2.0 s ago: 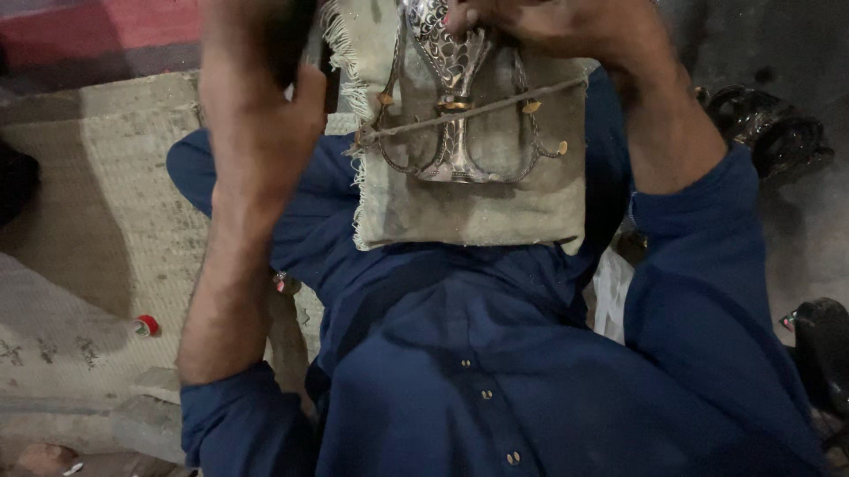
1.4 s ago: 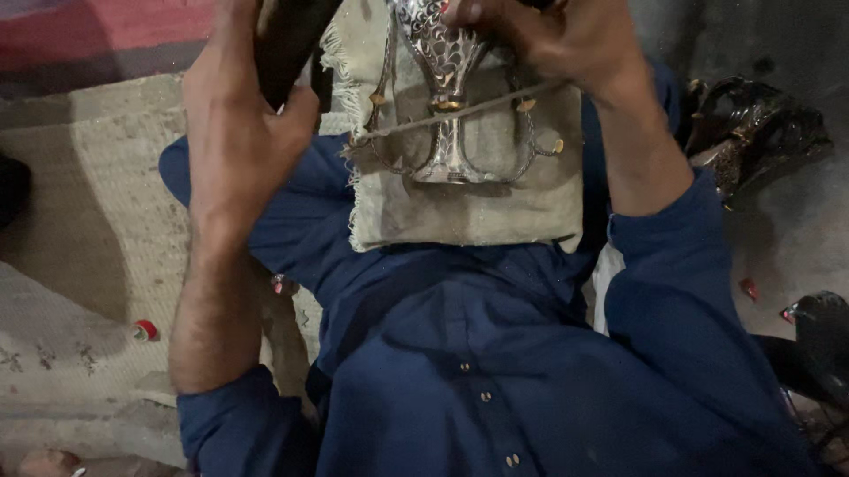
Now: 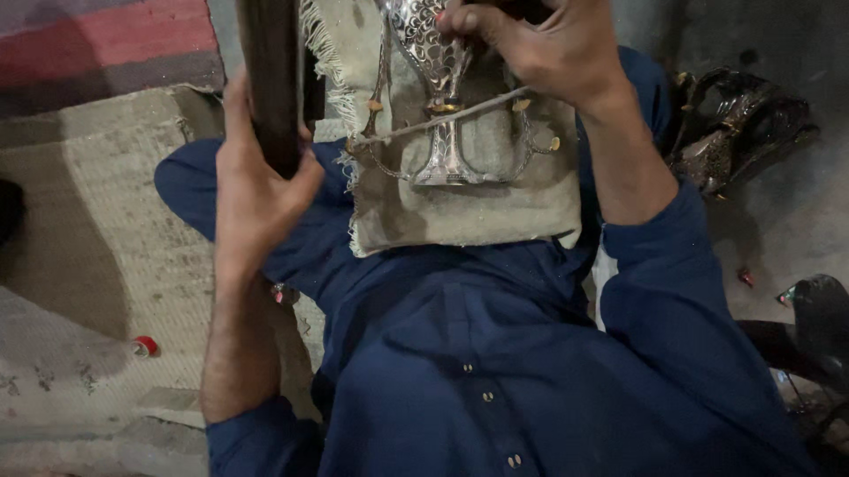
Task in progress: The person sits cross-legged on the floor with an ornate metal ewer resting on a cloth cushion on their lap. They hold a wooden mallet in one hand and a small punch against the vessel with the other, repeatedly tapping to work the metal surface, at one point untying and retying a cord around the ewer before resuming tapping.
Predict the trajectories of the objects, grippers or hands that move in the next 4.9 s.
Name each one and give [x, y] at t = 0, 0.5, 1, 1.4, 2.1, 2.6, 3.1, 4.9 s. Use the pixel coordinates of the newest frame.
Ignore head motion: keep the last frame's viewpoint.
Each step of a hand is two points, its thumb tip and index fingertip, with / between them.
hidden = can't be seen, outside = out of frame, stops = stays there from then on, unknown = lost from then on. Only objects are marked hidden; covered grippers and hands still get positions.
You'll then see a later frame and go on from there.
dark wooden mallet stick: [272, 66] [274, 58] [254, 35] [303, 19] [306, 27] outside outside [205, 5]
left hand: [300, 145]/[253, 68] [275, 122]/[226, 33] [266, 86]/outside [252, 75]/outside [239, 52]/outside [231, 31]/outside [238, 12]/outside [238, 99]/[195, 30]

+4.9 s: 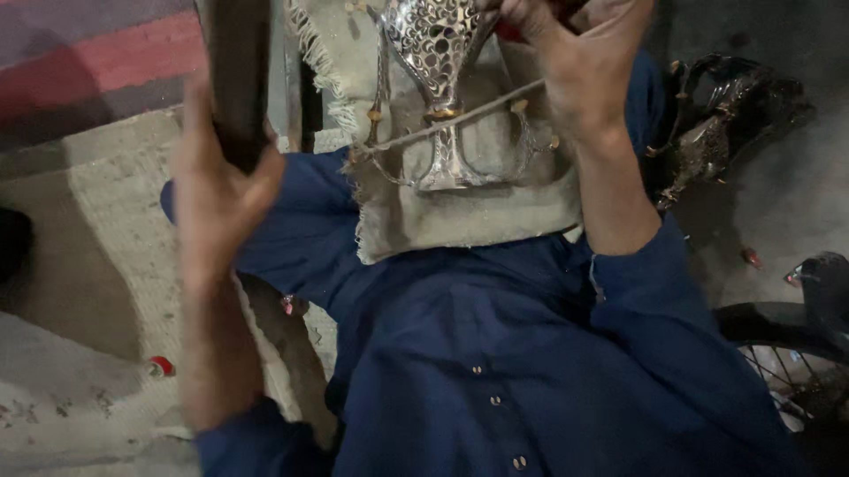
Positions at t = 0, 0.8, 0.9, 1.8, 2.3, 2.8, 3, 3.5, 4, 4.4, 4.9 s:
dark wooden mallet stick: [239, 66] [231, 151] [236, 147] [277, 44] [323, 28] [277, 35] [290, 32] [288, 30] [300, 22] [309, 17] [234, 46]
left hand: [269, 143]/[232, 88] [288, 194]/[244, 156] [290, 193]/[248, 158] [222, 83]/[216, 25] [194, 38]/[231, 36] [217, 75]/[218, 40] [230, 71]/[230, 36] [199, 48]/[227, 44] [205, 27]/[242, 22] [193, 23]/[234, 31] [201, 11]/[229, 35]
right hand: [521, 2]/[532, 3] outside/[464, 4] [464, 5]/[461, 8] [461, 33]/[457, 23] [462, 34]/[455, 24] [461, 24]/[462, 23] [462, 29]/[457, 29] [460, 40]/[460, 35] [454, 24]/[449, 20] [455, 22]/[457, 15] [458, 27]/[453, 12]

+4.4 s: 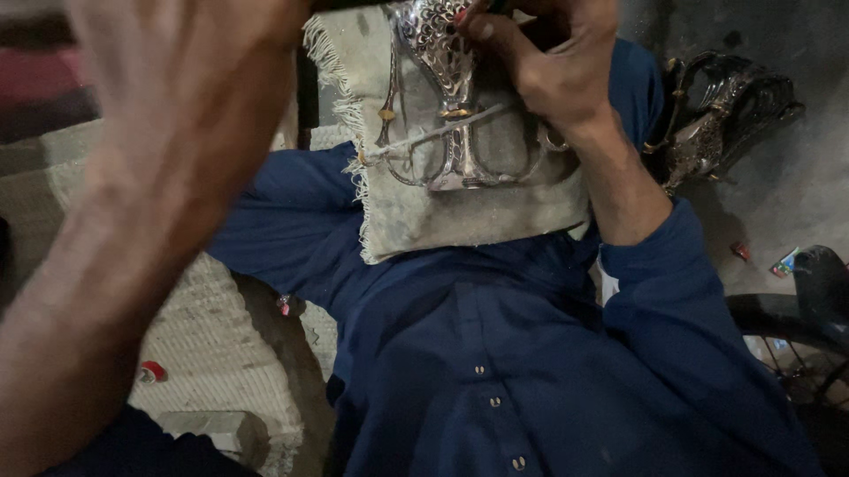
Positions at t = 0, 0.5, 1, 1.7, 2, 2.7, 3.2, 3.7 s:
dark wooden mallet stick: [338, 4] [259, 32] [183, 58] [259, 25] outside outside outside hidden
left hand: [220, 6]/[261, 16] outside/[255, 20] [279, 119]/[196, 43] [263, 78]/outside [217, 44]/outside [215, 22]/[217, 6] [254, 7]/[246, 11] outside/[252, 2]
right hand: [480, 13]/[484, 6] [484, 19]/[482, 3] outside outside [480, 5]/outside outside [485, 1]/outside outside

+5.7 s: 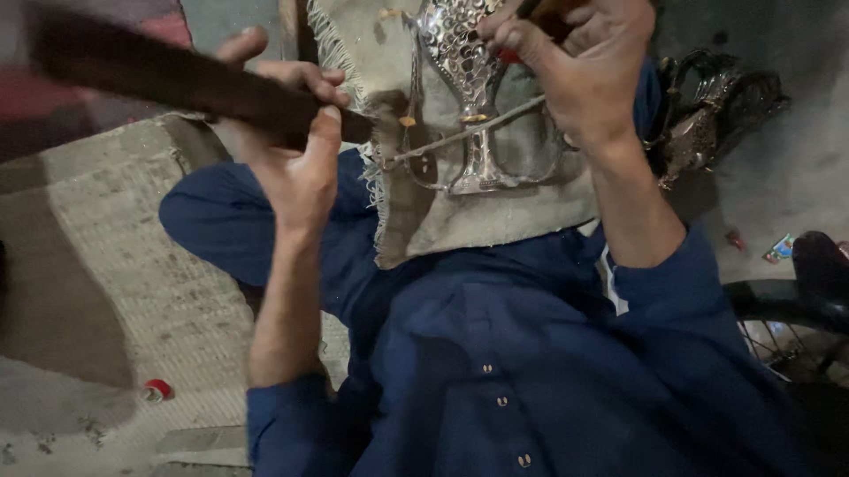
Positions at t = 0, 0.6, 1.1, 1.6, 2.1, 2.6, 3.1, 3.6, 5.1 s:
dark wooden mallet stick: [192, 82] [275, 86] hidden hidden hidden hidden [315, 28] [287, 12] [159, 195]
left hand: [326, 100]/[246, 46] [303, 115]/[270, 59] [261, 61]/[266, 63] [237, 35]/[254, 67] [237, 41]/[258, 61] [234, 29]/[253, 54] [233, 26]/[254, 34] [220, 18]/[250, 18] [309, 148]/[224, 117]
right hand: [515, 20]/[520, 13] [500, 34]/[506, 32] [502, 37]/[507, 35] [495, 35]/[488, 43] [493, 38]/[488, 44] [491, 35]/[483, 39] [498, 33]/[484, 27] [480, 34]/[477, 32] unknown

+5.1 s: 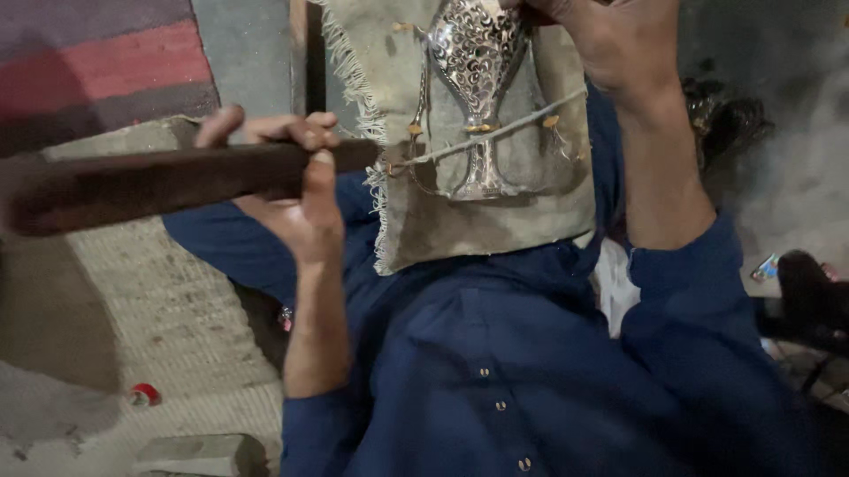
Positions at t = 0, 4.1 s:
dark wooden mallet stick: [186, 180] [370, 104]
left hand: [327, 143]/[251, 110] [349, 152]/[309, 112]

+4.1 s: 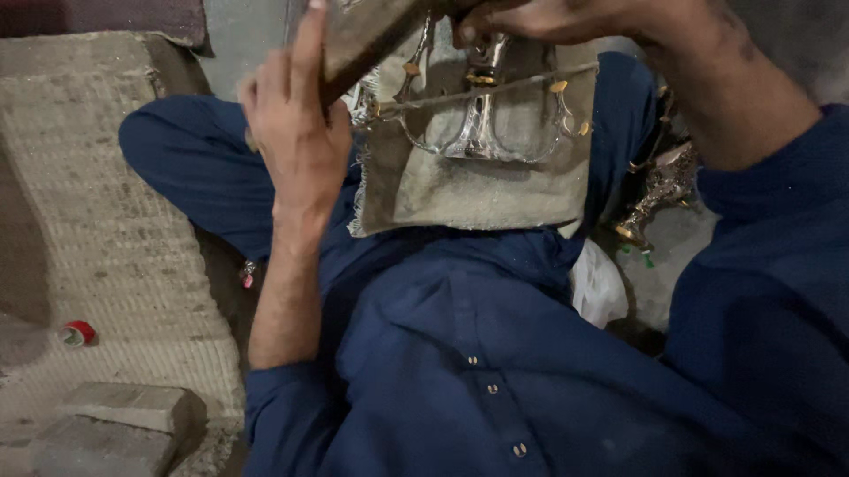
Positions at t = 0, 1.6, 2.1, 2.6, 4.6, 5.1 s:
dark wooden mallet stick: [365, 40] [365, 68] [355, 71] [216, 136] outside outside
small metal punch: [458, 16] [443, 28] hidden hidden hidden hidden
left hand: [335, 94]/[294, 30] [332, 121]/[299, 59] [334, 123]/[295, 67] [341, 144]/[245, 74] outside outside
right hand: [483, 31]/[467, 12] [456, 37]/[435, 30] unknown

